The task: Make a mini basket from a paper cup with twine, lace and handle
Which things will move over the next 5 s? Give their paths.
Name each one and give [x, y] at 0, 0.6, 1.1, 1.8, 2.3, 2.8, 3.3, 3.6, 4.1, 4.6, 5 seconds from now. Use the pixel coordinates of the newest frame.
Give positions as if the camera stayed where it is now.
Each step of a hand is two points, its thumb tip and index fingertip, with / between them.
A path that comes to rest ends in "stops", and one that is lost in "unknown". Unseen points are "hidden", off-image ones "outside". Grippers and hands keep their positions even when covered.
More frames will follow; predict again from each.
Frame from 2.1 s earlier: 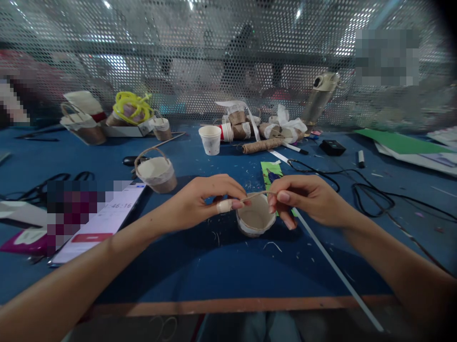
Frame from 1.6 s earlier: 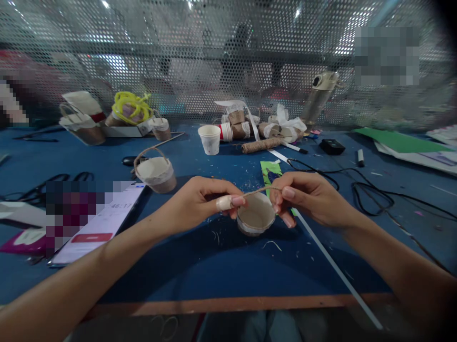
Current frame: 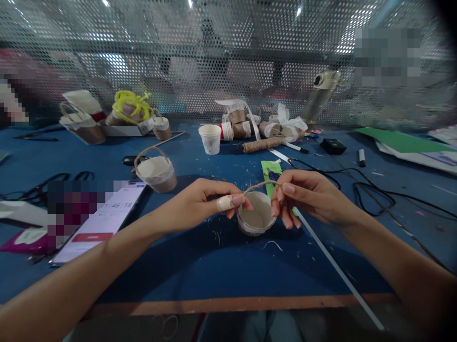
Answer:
left hand: [245, 201]/[248, 212] [246, 204]/[241, 217] [244, 201]/[248, 203] [245, 205]/[249, 208] [247, 209]/[248, 212] [253, 238]/[261, 202] [250, 221]/[256, 215] [247, 210]/[249, 216] [247, 211]/[251, 217] [245, 204]/[252, 212] [248, 205]/[255, 213]
right hand: [282, 187]/[283, 201] [283, 188]/[283, 203] [277, 190]/[276, 204] [276, 196]/[275, 206] [275, 203]/[275, 212] [275, 203]/[272, 210] [275, 205]/[274, 212] [276, 205]/[272, 211] [274, 208]/[273, 215] [279, 201]/[275, 211] [286, 195]/[277, 204]

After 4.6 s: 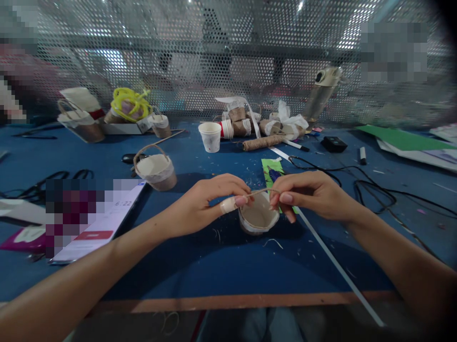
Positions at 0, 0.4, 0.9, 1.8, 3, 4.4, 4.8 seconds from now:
left hand: [245, 202]/[252, 210] [248, 202]/[255, 211] [246, 204]/[253, 210] [246, 198]/[253, 199] [246, 203]/[253, 204] [248, 212]/[257, 204] [253, 229]/[249, 211]
right hand: [280, 199]/[276, 209] [287, 193]/[277, 202] [287, 190]/[284, 203] [282, 187]/[276, 193] [281, 192]/[277, 199] [277, 199]/[275, 207] [279, 200]/[279, 207]

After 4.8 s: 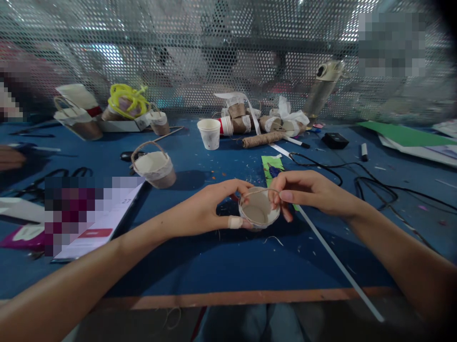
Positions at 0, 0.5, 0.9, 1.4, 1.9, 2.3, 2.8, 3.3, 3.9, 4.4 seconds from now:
twine-wrapped paper cup basket with lace and handle: [259, 209] [258, 210] [258, 210] [258, 210] [261, 213] [267, 235] [268, 243] [268, 250] [249, 200] [237, 204]
left hand: [253, 226]/[249, 209] [252, 227]/[243, 210] [247, 211]/[249, 210] [245, 208]/[250, 215] [241, 216]/[255, 214] [246, 240]/[251, 236] [248, 246]/[250, 245] [246, 250]/[251, 248] [252, 213]/[250, 171] [240, 228]/[240, 181]
right hand: [279, 197]/[279, 204] [279, 198]/[283, 205] [282, 204]/[275, 207] [280, 210]/[276, 211] [281, 208]/[278, 209] [280, 212]/[278, 214] [283, 214]/[279, 218] [282, 217]/[278, 220] [273, 194]/[268, 193] [308, 181]/[290, 171]

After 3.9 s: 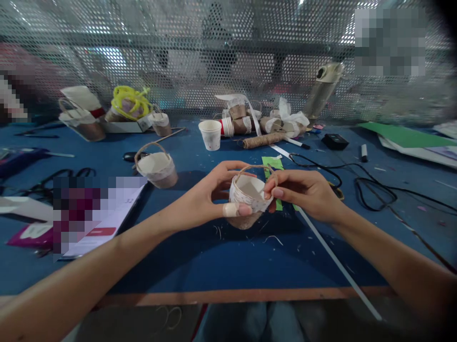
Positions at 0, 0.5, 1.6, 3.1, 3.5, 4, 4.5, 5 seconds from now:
twine-wrapped paper cup basket with lace and handle: [249, 199] [237, 203] [229, 209] [222, 206] [222, 204] [225, 199] [226, 199] [227, 205]
blue hot glue gun: [279, 171] [279, 171] [293, 180] [314, 164] [326, 168] [298, 170] [303, 178] [305, 177]
left hand: [252, 212]/[250, 172] [240, 227]/[240, 181] [224, 235]/[238, 193] [222, 233]/[234, 184] [222, 232]/[233, 181] [228, 219]/[231, 181] [226, 225]/[232, 180] [226, 232]/[238, 186]
right hand: [272, 194]/[268, 193] [307, 182]/[290, 172] [313, 187]/[294, 181] [292, 173]/[301, 178] [294, 179]/[291, 182] [267, 190]/[266, 188] [267, 200]/[271, 194] [270, 201]/[277, 197]

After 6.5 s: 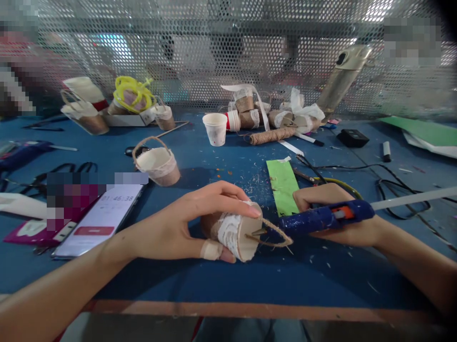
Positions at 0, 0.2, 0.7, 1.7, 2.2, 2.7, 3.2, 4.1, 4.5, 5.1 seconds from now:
blue hot glue gun: [323, 219] [322, 219] [322, 221] [324, 223] [322, 226] [322, 224] [321, 228] [326, 228] stops
left hand: [226, 262]/[258, 218] [225, 264]/[258, 219] [224, 264]/[257, 219] [224, 269]/[257, 220] [224, 268]/[258, 221] [225, 272]/[258, 220] [227, 271]/[261, 221] [225, 278]/[259, 224] [224, 275]/[259, 223] [225, 272]/[259, 223]
right hand: [300, 225]/[323, 221] [299, 227]/[321, 222] [297, 229]/[322, 223] [300, 233]/[315, 226] [302, 238]/[313, 230] [300, 238]/[314, 228] [303, 242]/[316, 230] [302, 240]/[318, 227] [305, 236]/[309, 224] [301, 237]/[324, 224]

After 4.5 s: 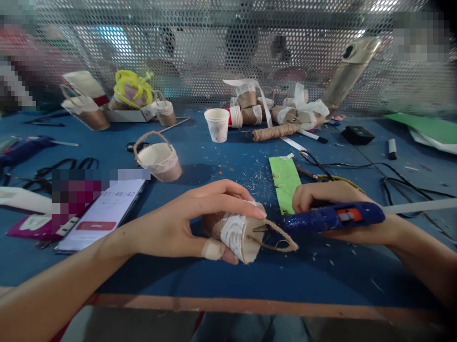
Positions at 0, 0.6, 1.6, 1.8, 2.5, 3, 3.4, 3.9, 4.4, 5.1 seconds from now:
twine-wrapped paper cup basket with lace and handle: [238, 233] [239, 233] [239, 235] [238, 234] [238, 235] [238, 236] [238, 235] [237, 238] [238, 239] [235, 206]
blue hot glue gun: [330, 219] [331, 222] [332, 223] [330, 223] [324, 224] [325, 224] [326, 222] [321, 225] [322, 225] [349, 172]
left hand: [227, 271]/[263, 219] [227, 268]/[263, 218] [227, 266]/[263, 221] [226, 267]/[264, 222] [226, 270]/[264, 222] [229, 270]/[266, 224] [227, 272]/[265, 223] [228, 273]/[266, 224] [230, 276]/[266, 225] [232, 235]/[245, 181]
right hand: [309, 233]/[313, 221] [305, 234]/[328, 220] [308, 230]/[331, 219] [302, 227]/[328, 219] [303, 233]/[321, 223] [305, 235]/[322, 223] [304, 232]/[322, 222] [298, 236]/[311, 226] [300, 238]/[314, 227] [305, 183]/[309, 188]

